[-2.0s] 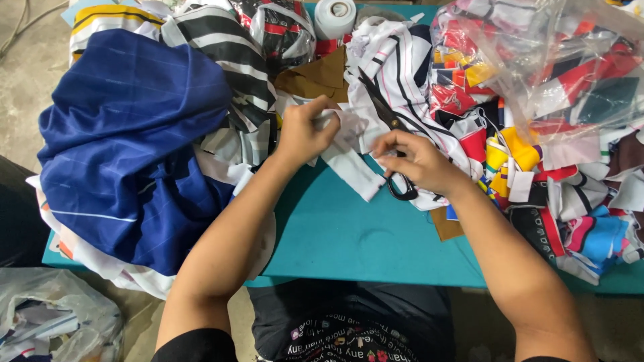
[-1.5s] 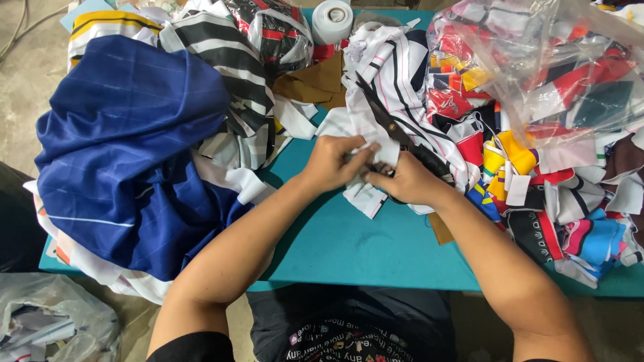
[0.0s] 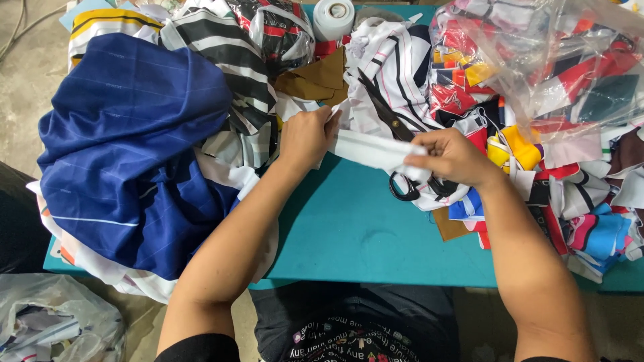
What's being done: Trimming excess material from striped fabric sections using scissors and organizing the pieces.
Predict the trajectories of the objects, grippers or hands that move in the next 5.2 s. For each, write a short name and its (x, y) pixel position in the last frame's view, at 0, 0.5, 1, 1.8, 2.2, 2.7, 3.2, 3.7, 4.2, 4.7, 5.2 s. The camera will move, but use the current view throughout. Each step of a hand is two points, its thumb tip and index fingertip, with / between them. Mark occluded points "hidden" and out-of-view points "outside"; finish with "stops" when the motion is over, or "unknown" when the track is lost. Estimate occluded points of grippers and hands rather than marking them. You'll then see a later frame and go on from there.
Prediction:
white fabric strip with black stripe: (374, 153) (388, 147) (381, 158) (379, 160) (375, 161) (375, 162) (369, 153) (367, 153) (371, 145) (372, 145) (375, 138)
left hand: (332, 118)/(326, 129) (378, 159)/(379, 167) (372, 161)/(383, 163) (375, 160)/(383, 150) (375, 159)/(380, 152) (376, 161)/(380, 154) (363, 149)/(363, 147) (366, 154)/(362, 155) (369, 148)/(372, 136) (364, 145)/(371, 134) (366, 150)/(369, 143)
right hand: (404, 163)/(405, 164) (405, 148)/(405, 146) (388, 160)/(390, 152) (383, 160)/(381, 160) (403, 181)/(406, 165) (442, 166)/(418, 167) (409, 148)/(387, 130) (378, 154)/(370, 140) (382, 142)/(379, 140) (379, 147)/(382, 135) (390, 132)/(390, 138)

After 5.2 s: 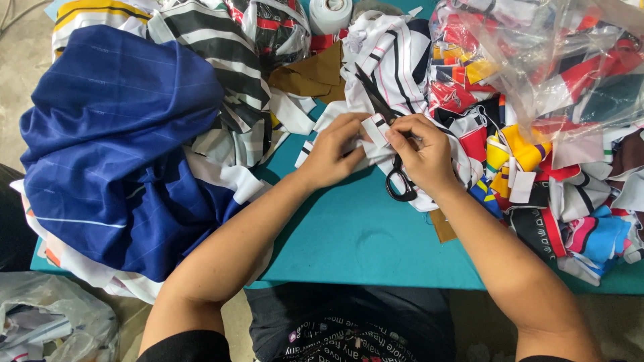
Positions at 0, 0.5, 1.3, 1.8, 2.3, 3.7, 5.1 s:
left hand: (364, 147)/(368, 140) (359, 143)/(362, 141) (354, 140)/(352, 138) (368, 160)/(371, 153) (362, 150)/(366, 140) (380, 154)/(385, 149) (375, 150)/(373, 126)
right hand: (390, 129)/(390, 135) (413, 118)/(406, 113) (394, 126)/(401, 120) (396, 130)/(394, 114) (393, 136)/(387, 134) (391, 137)/(385, 125) (379, 145)/(378, 150)

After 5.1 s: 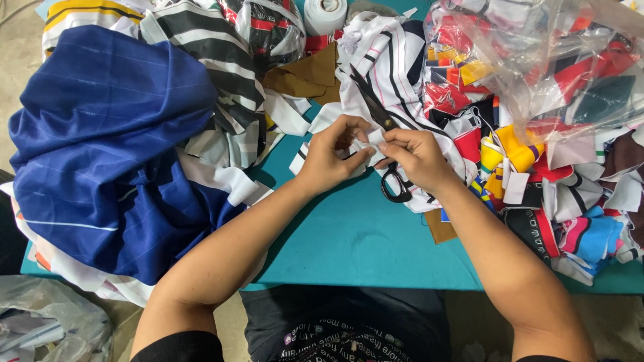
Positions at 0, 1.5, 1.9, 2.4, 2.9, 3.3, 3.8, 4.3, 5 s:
white fabric strip with black stripe: (370, 146) (371, 137) (363, 149) (400, 193) (407, 183) stops
left hand: (371, 150)/(370, 127) (365, 134)/(364, 125) (334, 175)/(338, 175) (323, 203)/(310, 209) (335, 178)/(332, 155) (335, 178)/(334, 175) (340, 185)/(336, 179) (341, 185)/(337, 181) (340, 188)/(341, 173)
right hand: (376, 146)/(375, 150) (408, 117)/(400, 131) (423, 113)/(414, 119) (495, 176)/(488, 176) (495, 180)/(490, 177) (499, 170)/(496, 164) (492, 167)/(494, 159) (493, 166)/(495, 155) (490, 165)/(500, 155)

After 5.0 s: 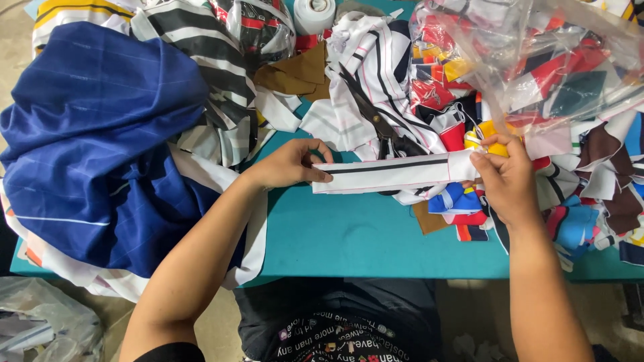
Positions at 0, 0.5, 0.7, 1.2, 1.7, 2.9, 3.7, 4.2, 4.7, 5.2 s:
white fabric strip with black stripe: (394, 173) (388, 176) (387, 180) (385, 174) (391, 175) (356, 168) (325, 165) (347, 172) (386, 149) (385, 124)
left hand: (331, 179)/(332, 165) (326, 177)/(325, 161) (326, 179)/(326, 167) (320, 172)/(315, 175) (317, 177)/(321, 169) (330, 157)/(332, 164) (333, 163)/(329, 165) (334, 163)/(317, 169) (384, 151)/(386, 148) (374, 117)/(381, 119)
right hand: (473, 156)/(482, 146) (467, 165)/(455, 168) (465, 168)/(453, 168) (460, 169)/(461, 153) (462, 165)/(466, 147) (382, 151)/(382, 150) (338, 175)/(329, 166) (425, 162)/(418, 125) (373, 167)/(368, 146) (369, 133)/(378, 143)

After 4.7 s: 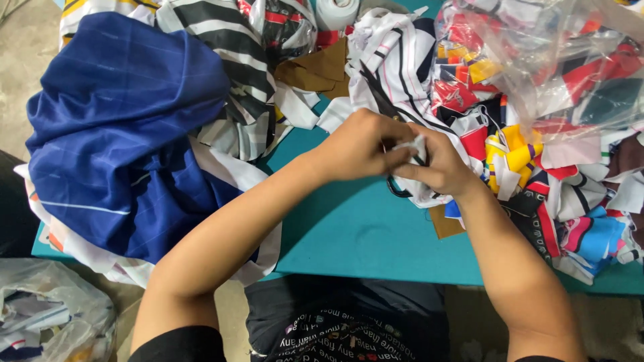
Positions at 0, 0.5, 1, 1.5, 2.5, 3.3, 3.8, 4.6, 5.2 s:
white fabric strip with black stripe: (413, 149) (411, 123) (383, 136) (378, 142) (375, 144) (378, 142) (386, 149) (379, 158) (370, 163)
left hand: (411, 151)/(413, 148) (399, 116)/(406, 118) (366, 134)/(370, 131) (368, 138)/(374, 135) (362, 146)/(365, 143) (361, 144)/(364, 143) (375, 154)/(382, 155) (371, 159)/(380, 156) (371, 164)/(378, 156)
right hand: (396, 167)/(392, 145) (395, 132)/(403, 143) (388, 138)/(386, 139) (384, 146)/(381, 143) (383, 146)/(381, 142) (399, 128)/(403, 116) (401, 126)/(415, 107) (380, 154)/(372, 140) (377, 156)/(372, 148)

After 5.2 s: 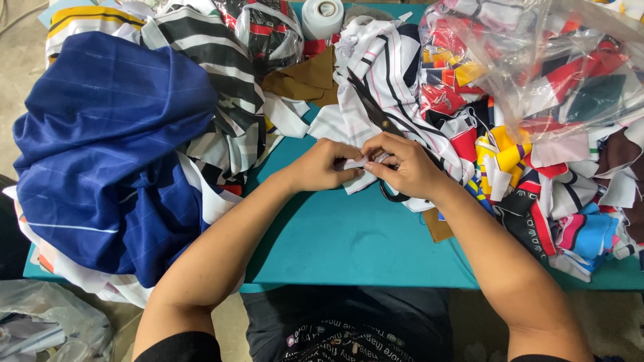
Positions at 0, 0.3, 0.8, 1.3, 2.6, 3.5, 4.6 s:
white fabric strip with black stripe: (360, 171) (358, 175) (358, 165) (364, 159) (366, 153) (364, 150) (367, 155)
left hand: (361, 172)/(368, 164) (363, 175)/(375, 168) (361, 166)/(371, 159) (361, 162)/(363, 157) (361, 154)/(365, 141) (354, 153)/(357, 144) (358, 150)/(363, 144)
right hand: (367, 163)/(361, 155) (364, 168)/(362, 162) (374, 162)/(376, 163) (374, 161)/(381, 166) (364, 155)/(365, 145) (375, 149)/(370, 144) (371, 155)/(369, 147)

